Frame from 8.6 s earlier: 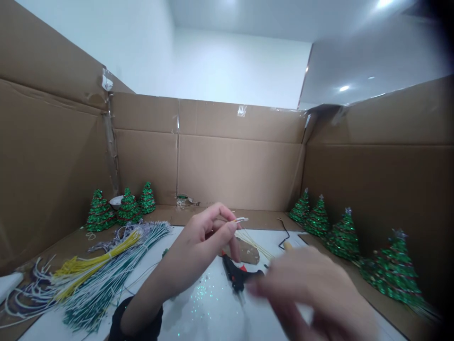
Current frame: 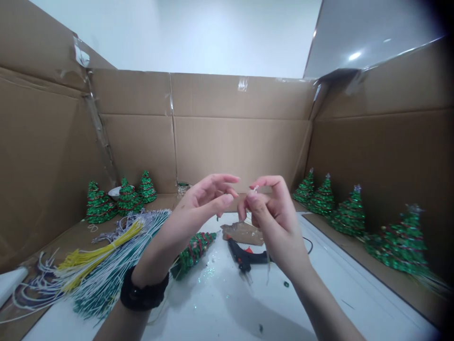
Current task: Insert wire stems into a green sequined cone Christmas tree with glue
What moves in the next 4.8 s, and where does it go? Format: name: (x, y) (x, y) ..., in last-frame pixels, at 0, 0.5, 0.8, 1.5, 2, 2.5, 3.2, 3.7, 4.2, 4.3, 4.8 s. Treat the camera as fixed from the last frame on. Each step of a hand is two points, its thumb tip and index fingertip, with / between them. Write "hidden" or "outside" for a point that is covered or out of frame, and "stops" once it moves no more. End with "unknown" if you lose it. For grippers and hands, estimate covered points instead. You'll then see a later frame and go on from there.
pale yellow wire stems: (262, 227) (249, 208) (267, 241) (248, 242) (251, 211) (275, 199) (273, 189) (240, 199) (214, 232) (210, 239) (211, 242)
left hand: (233, 196)/(240, 183) (235, 200)/(243, 208) (238, 199)/(245, 204) (254, 212)/(263, 220) (251, 217)/(246, 226) (250, 214)/(242, 227) (234, 201)/(227, 214) (228, 202)/(224, 210) (211, 231)/(210, 241) (209, 238)/(206, 248) (204, 241)/(200, 256)
right hand: (251, 192)/(248, 191) (244, 203)/(243, 208) (250, 201)/(257, 207) (252, 194)/(257, 197) (262, 189)/(272, 195) (308, 172)/(320, 178) (324, 162)/(331, 161) (258, 209)/(233, 189) (230, 241)/(216, 237) (228, 246)/(213, 243) (225, 251)/(212, 250)

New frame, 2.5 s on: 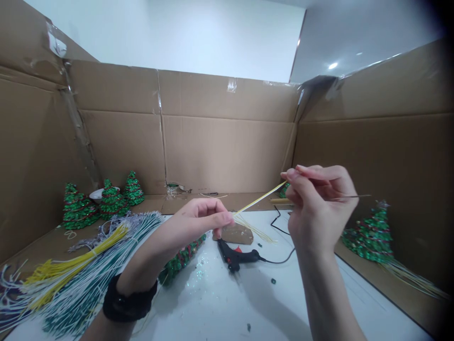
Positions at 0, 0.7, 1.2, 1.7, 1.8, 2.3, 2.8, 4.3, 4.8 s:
green sequined cone Christmas tree: (179, 260) (179, 260) (179, 260) (179, 260) (179, 260) (179, 260) (186, 249) hidden (179, 240)
pale yellow wire stems: (260, 199) (258, 189) (227, 199) (202, 234) (198, 241) (199, 244) (206, 242) (220, 250) (217, 244)
left hand: (236, 215)/(228, 228) (220, 201)/(214, 215) (214, 203)/(211, 211) (199, 233)/(197, 243) (196, 240)/(194, 250) (191, 243)/(187, 260) (172, 257)/(164, 270) unknown
right hand: (290, 172)/(301, 177) (305, 162)/(312, 161) (243, 209)/(218, 190) (219, 242)/(204, 238) (216, 247)/(201, 245) (213, 253)/(201, 252) (209, 241)/(208, 245) (213, 249)/(209, 251) (216, 245)/(214, 248)

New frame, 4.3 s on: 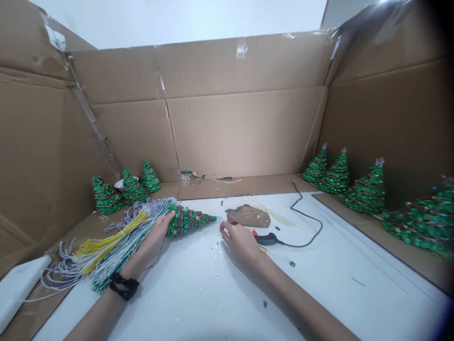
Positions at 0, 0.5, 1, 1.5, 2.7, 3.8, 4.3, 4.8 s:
green sequined cone Christmas tree: hidden (191, 223) (196, 230) (196, 234) stops
pale yellow wire stems: (234, 233) (232, 226) (227, 220) (215, 234) (207, 229) (208, 230) stops
right hand: (227, 231)/(223, 234) (230, 228)/(228, 230) (224, 218)/(224, 223) (212, 233)/(211, 238) (219, 239)/(210, 230) (220, 233)/(216, 235) (222, 236)/(211, 234) (224, 232)/(217, 233)

